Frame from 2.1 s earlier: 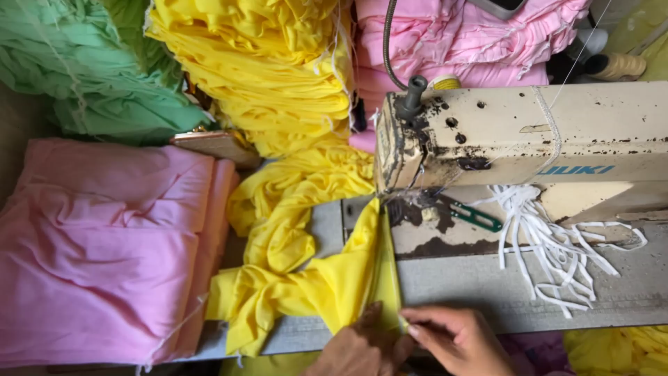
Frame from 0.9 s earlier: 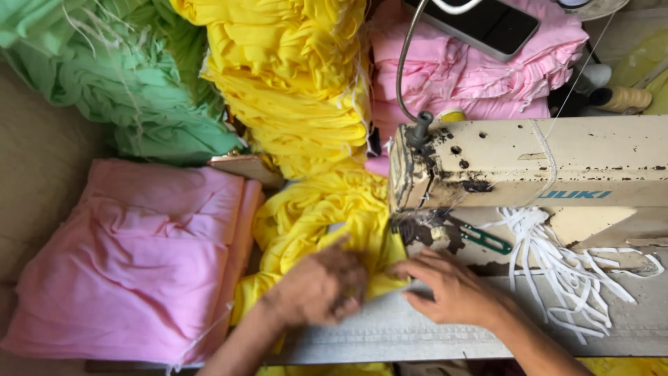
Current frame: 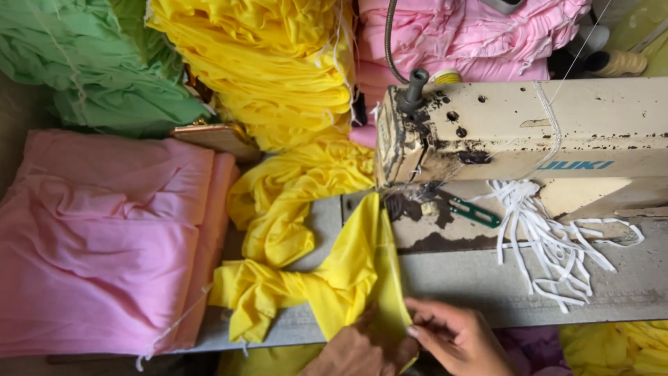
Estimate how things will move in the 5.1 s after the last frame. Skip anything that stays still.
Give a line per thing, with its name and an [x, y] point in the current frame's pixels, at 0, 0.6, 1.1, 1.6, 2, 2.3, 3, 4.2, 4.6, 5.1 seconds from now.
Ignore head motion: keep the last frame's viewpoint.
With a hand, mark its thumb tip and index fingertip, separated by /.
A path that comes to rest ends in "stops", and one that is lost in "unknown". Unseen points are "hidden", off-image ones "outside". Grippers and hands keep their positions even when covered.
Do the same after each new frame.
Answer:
yellow fabric garment: [329, 280] [305, 269] [306, 227] [324, 267] [311, 266] [298, 248] [316, 261] [285, 223] stops
left hand: [395, 350]/[413, 340] [380, 273]/[394, 257] [353, 248]/[362, 240] [391, 329]/[377, 330] [372, 276]/[398, 257] [377, 236]/[388, 226] [370, 290]/[389, 269] [337, 341]/[350, 342] [358, 343]/[350, 347] [352, 340]/[342, 346]
right hand: [412, 332]/[403, 303] [399, 324]/[392, 320] [391, 245]/[376, 236] [401, 359]/[392, 341] [400, 340]/[394, 334] [393, 291]/[388, 287] [399, 350]/[391, 341] outside/[413, 374] [421, 336]/[425, 336] [375, 346]/[377, 336]

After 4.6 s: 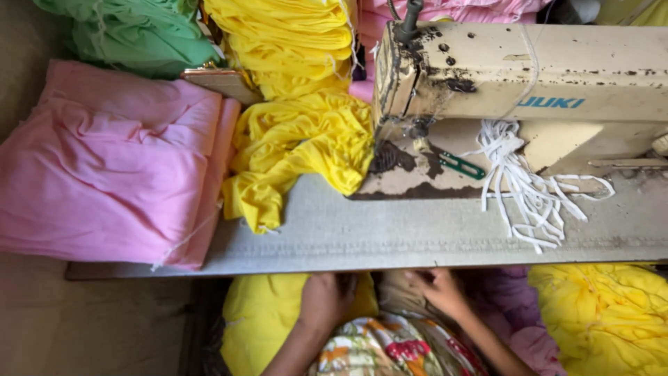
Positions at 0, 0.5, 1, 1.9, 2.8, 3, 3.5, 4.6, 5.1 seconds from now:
yellow fabric garment: [339, 298] [338, 299] [346, 300] [413, 284] [382, 222] [386, 223] [380, 214] stops
white elastic strip: hidden hidden hidden hidden hidden hidden [365, 217] [375, 252] [367, 248]
left hand: [354, 278]/[345, 282] [347, 276]/[338, 283] [355, 281]/[348, 286] [394, 219]/[404, 210] [361, 124]/[357, 122] [364, 131]/[362, 124] [365, 220]/[365, 214] [365, 222]/[367, 194] [369, 205]/[381, 184]
right hand: [412, 281]/[415, 282] [369, 285]/[370, 278] [358, 291]/[361, 287] [451, 226]/[443, 211] [497, 153]/[488, 140] [488, 147]/[482, 137] [375, 225]/[374, 224] [392, 224]/[386, 219] [375, 210]/[378, 200]

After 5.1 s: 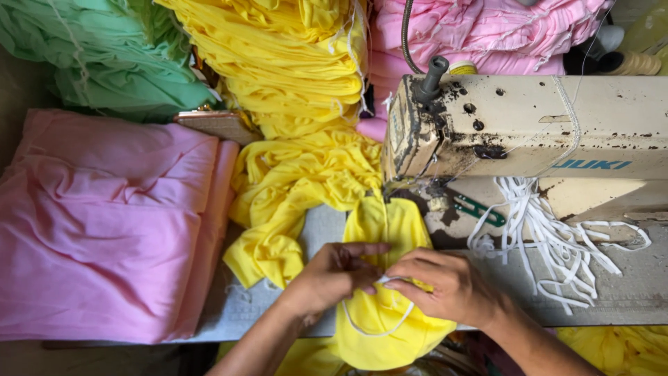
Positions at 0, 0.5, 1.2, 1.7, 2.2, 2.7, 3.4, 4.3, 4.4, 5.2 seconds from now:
yellow fabric garment: [388, 287] [388, 287] [398, 280] [397, 273] [409, 279] [411, 285] [358, 258] [362, 250] [358, 258] [323, 268]
white elastic strip: [378, 332] [384, 273] [390, 264] [385, 244] [417, 221] [418, 219] [384, 217] [369, 216] [369, 216] [391, 256]
left hand: [379, 279]/[391, 249] [385, 215]/[383, 208] [375, 221]/[387, 215] [370, 208]/[380, 208] [415, 227]/[404, 187] [419, 229]/[403, 192] [385, 216]/[394, 210] [385, 314]/[359, 275] [348, 338]/[340, 296] [406, 350]/[399, 331]
right hand: [386, 286]/[389, 276] [401, 223]/[397, 221] [417, 222]/[398, 225] [415, 217]/[397, 212] [620, 202]/[634, 207] [622, 210]/[616, 208] [446, 206]/[452, 205] [420, 268]/[408, 249] [413, 271]/[409, 263] [415, 313]/[411, 309]

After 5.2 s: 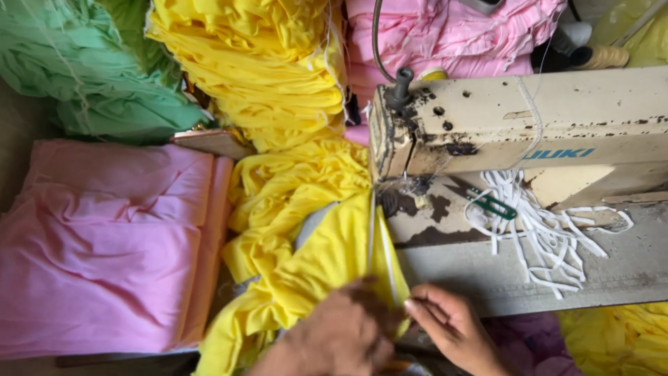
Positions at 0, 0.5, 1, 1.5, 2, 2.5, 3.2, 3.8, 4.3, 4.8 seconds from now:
yellow fabric garment: [318, 272] [311, 273] [299, 254] [308, 244] [317, 264] [318, 270] [298, 245] [307, 240] [329, 258] [313, 255]
white elastic strip: [384, 256] [355, 231] [377, 271] [358, 212] hidden hidden hidden hidden [390, 264] [386, 257]
left hand: [399, 342]/[393, 326] [398, 300]/[360, 319] [371, 235]/[385, 224] [339, 242]/[340, 223] [381, 234]/[369, 233] [401, 356]/[411, 325] [375, 234]/[385, 226] [371, 279]/[373, 273] [420, 351]/[408, 329] [396, 279]/[361, 288]
right hand: [409, 308]/[405, 305] [397, 329]/[390, 326] [398, 286]/[387, 278] [384, 241]/[372, 224] [395, 330]/[399, 323] [412, 319]/[391, 302] [398, 273]/[386, 268] [371, 303]/[385, 292] [413, 312]/[423, 332] [397, 329]/[395, 326]

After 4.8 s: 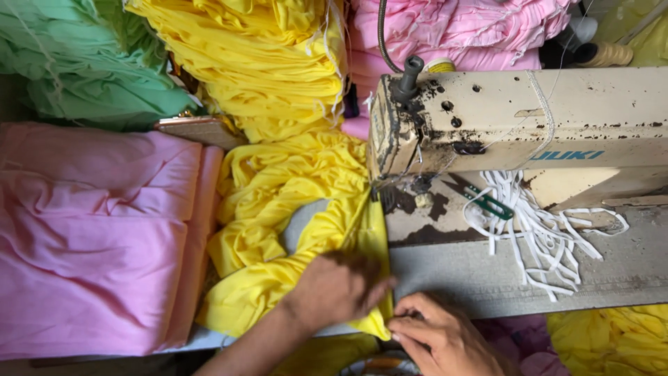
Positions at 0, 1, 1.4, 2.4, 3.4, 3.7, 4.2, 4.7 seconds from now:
yellow fabric garment: [308, 256] [314, 253] [307, 260] [301, 247] [281, 195] [282, 221] stops
yellow fabric garment: hidden hidden hidden hidden hidden hidden [329, 361] outside
white elastic strip: [384, 257] [375, 243] hidden hidden hidden hidden hidden hidden
left hand: [394, 283]/[357, 290] [369, 321]/[363, 306] [381, 269]/[370, 268] [389, 287]/[355, 294] [352, 196]/[357, 187] [330, 346]/[344, 347] [362, 353]/[355, 344] outside
right hand: [393, 332]/[390, 329] [401, 289]/[386, 267] [397, 353]/[385, 347] [387, 307]/[384, 312] [347, 253]/[337, 221] outside [367, 354]/[362, 337] [380, 347]/[383, 321]

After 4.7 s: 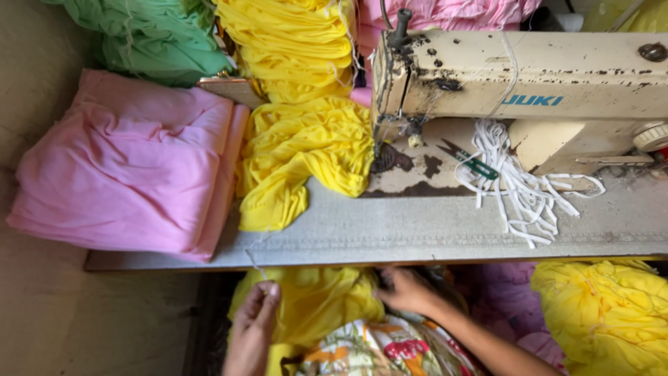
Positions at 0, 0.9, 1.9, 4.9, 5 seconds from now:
yellow fabric garment: [318, 303] [390, 227] [386, 213] [395, 206] [395, 206]
left hand: [275, 289]/[276, 297] [363, 168]/[366, 160] [361, 134]/[359, 134] [400, 178]/[398, 172] [396, 186]/[389, 182]
right hand: [374, 292]/[379, 273] [393, 170]/[401, 172] unknown

